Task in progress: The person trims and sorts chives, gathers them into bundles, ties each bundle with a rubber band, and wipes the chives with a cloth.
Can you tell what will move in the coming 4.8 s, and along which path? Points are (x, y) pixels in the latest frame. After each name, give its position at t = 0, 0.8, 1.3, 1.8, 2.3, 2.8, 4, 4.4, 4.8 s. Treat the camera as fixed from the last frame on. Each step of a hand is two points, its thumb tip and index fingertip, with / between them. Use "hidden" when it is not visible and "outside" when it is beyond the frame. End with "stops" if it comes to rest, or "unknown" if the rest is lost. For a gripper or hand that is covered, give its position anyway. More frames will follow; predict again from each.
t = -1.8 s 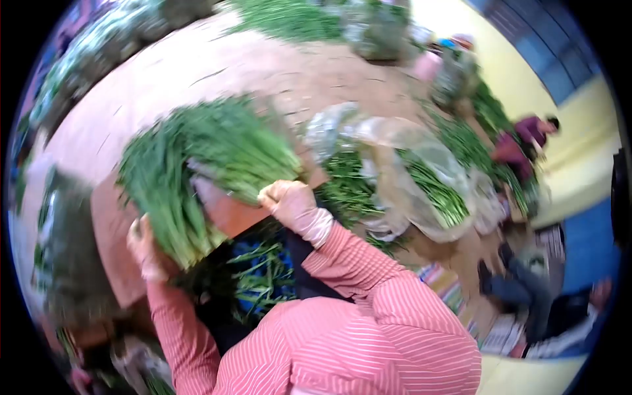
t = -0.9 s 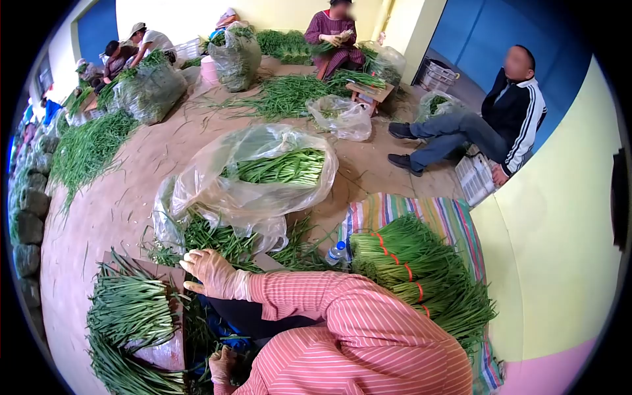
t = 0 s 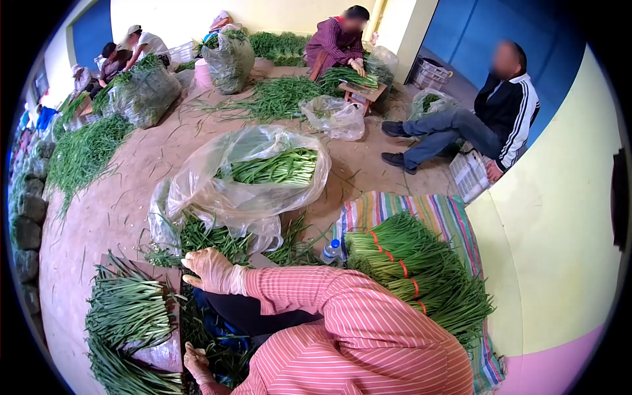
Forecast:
bundle of red ties: hidden hidden outside outside outside outside outside (190, 391) (191, 392)
left hand: (183, 343)/(199, 353) outside outside outside outside outside outside outside outside
right hand: (186, 279)/(191, 264) (178, 295)/(175, 284) (172, 301)/(170, 291) (177, 281)/(180, 275) (174, 293)/(176, 287) (170, 343)/(161, 337) (179, 375)/(158, 352) (174, 372)/(147, 357) (180, 371)/(155, 355)

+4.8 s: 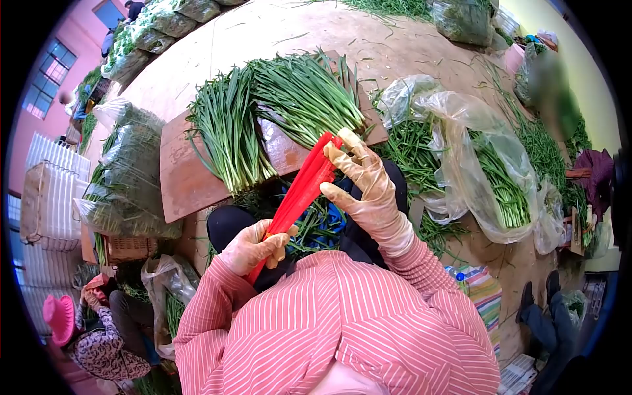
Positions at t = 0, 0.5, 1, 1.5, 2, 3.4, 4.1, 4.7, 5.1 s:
bundle of red ties: (290, 205) (291, 205) (289, 204) (284, 203) (280, 203) hidden hidden (230, 324) hidden
single red tie: hidden hidden hidden (319, 191) (327, 178) (329, 200) (279, 158) (226, 197) (224, 199)
left hand: (285, 236)/(291, 232) (285, 235)/(290, 230) (282, 230)/(289, 229) (275, 222)/(287, 230) (272, 238)/(279, 234) (342, 198)/(341, 198) (272, 125)/(277, 140) (183, 177)/(196, 176) (176, 177)/(185, 175)
right hand: (324, 189)/(329, 153) (344, 174)/(351, 141) (340, 180)/(342, 156) (354, 168)/(342, 161) (360, 153)/(355, 145) (395, 153)/(386, 148) (312, 205)/(314, 175) (279, 215)/(278, 224) (269, 215)/(268, 224)

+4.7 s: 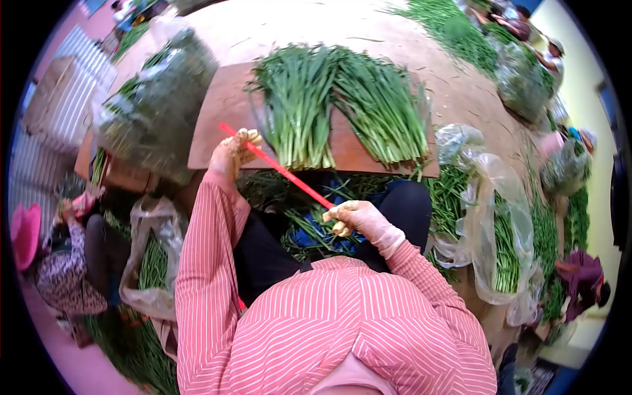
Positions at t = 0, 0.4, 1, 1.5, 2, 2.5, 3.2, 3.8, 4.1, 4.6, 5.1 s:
bunch of green chives: (298, 107) (298, 107) (298, 107) (298, 107) (298, 107) (298, 107) (298, 107) (298, 107) (298, 107) (305, 103) (316, 138)
single red tie: (281, 170) (272, 169) (253, 153) (252, 150) (249, 145) stops
left hand: (240, 129)/(252, 133) (226, 125)/(234, 127) (224, 120)/(210, 116) (254, 130)/(244, 120) (272, 130)/(265, 137) (267, 134)/(271, 133) (283, 138)/(277, 140) (271, 124)/(262, 135) (278, 109)/(263, 124) (294, 99)/(289, 110) (306, 150)/(316, 153)
right hand: (335, 210)/(328, 218) (320, 205)/(314, 214) (285, 186)/(280, 194) (283, 190)/(288, 190) (289, 161)/(288, 155) (262, 125)/(267, 125) (278, 193)/(277, 190) (345, 157)/(347, 162) (340, 116)/(341, 125) (301, 106)/(317, 105) (319, 157)/(319, 149)

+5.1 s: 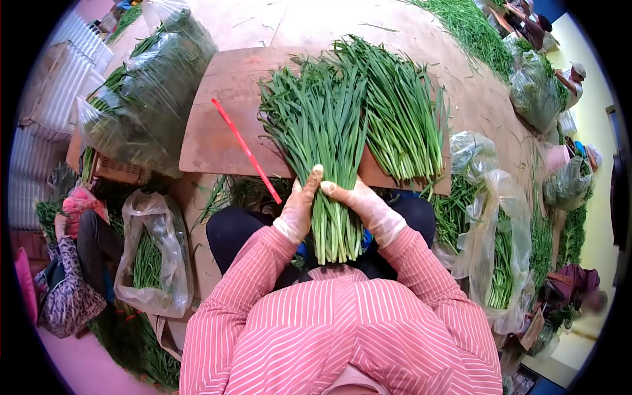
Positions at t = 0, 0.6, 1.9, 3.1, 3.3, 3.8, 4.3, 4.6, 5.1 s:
bunch of green chives: (324, 153) (328, 162) (290, 64) (273, 103) (275, 104) (269, 111) (265, 113) (262, 116) (264, 109)
single red tie: (247, 150) (247, 150) (247, 150) (247, 150) (247, 150) (247, 150) (247, 150) (247, 150) (270, 166)
left hand: (313, 167)/(322, 166) (325, 185)/(333, 186) (293, 109)/(295, 89) (247, 116)/(250, 121) (249, 119)/(251, 125) (245, 131)/(251, 99) (242, 149)/(237, 100) stops
right hand: (328, 181)/(326, 164) (331, 201)/(326, 188) (285, 119)/(285, 84) (233, 117)/(236, 134) (235, 122)/(241, 141) (239, 125)/(241, 147) (243, 142)/(255, 158) (284, 169)/(272, 154) (271, 164)/(255, 156)

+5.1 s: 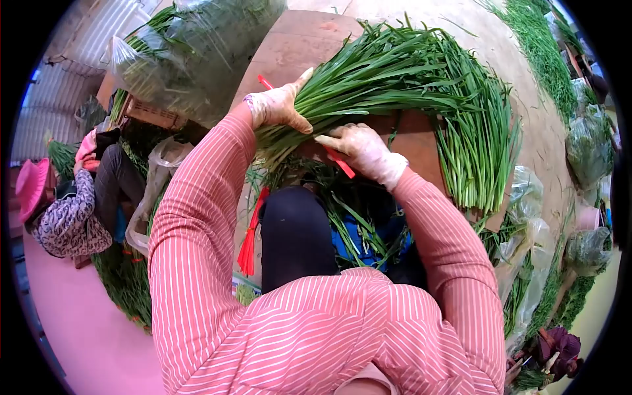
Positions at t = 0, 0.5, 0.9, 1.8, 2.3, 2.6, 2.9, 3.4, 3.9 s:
bunch of green chives: (341, 89) (379, 114) (387, 110) (391, 104) (377, 117) (376, 115) (376, 116) (380, 114) (381, 115)
single red tie: (332, 154) (366, 181) (368, 199) (313, 163) (313, 168) (314, 160) (310, 160) (305, 166) (309, 169)
left hand: (307, 129)/(310, 69) (343, 177)/(338, 104) (341, 172)/(332, 104) (343, 170)/(343, 142) (281, 125)/(278, 133) (286, 121)/(286, 126) (305, 113)/(304, 114) (322, 134)/(323, 132) (327, 135)/(325, 133)
right hand: (335, 154)/(319, 140) (347, 166)/(350, 160) (351, 172)/(353, 163) (334, 150)/(323, 126) (335, 150)/(328, 137) (333, 151)/(326, 136) (333, 151)/(326, 136) (334, 151)/(329, 138) (330, 146)/(335, 139)

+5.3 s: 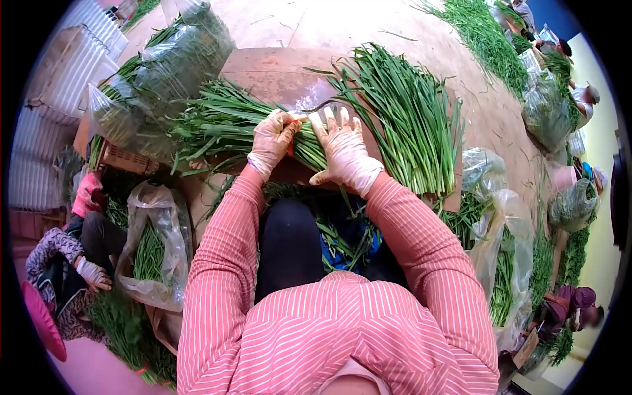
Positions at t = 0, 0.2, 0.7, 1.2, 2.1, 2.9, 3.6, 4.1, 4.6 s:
bunch of green chives: (252, 126) (251, 127) (250, 126) (260, 126) (103, 126) (264, 136) (260, 131) (262, 130) (264, 127)
single red tie: (293, 134) (293, 136) (302, 130) (289, 126) (99, 129) (314, 139) (312, 136) (313, 136) (309, 139)
left hand: (300, 123)/(299, 121) (300, 122)/(299, 120) (312, 122)/(311, 120) (293, 105)/(292, 106) (55, 165)/(57, 139) (315, 137)/(316, 133) (311, 138)/(313, 130) (309, 140)/(309, 132) (305, 130)/(304, 126)
right hand: (315, 171)/(318, 110) (320, 176)/(319, 118) (318, 162)/(322, 126) (336, 126)/(336, 102) (362, 201)/(359, 195) (328, 138)/(329, 127) (318, 126)/(320, 128) (317, 125)/(323, 127) (322, 135)/(330, 133)

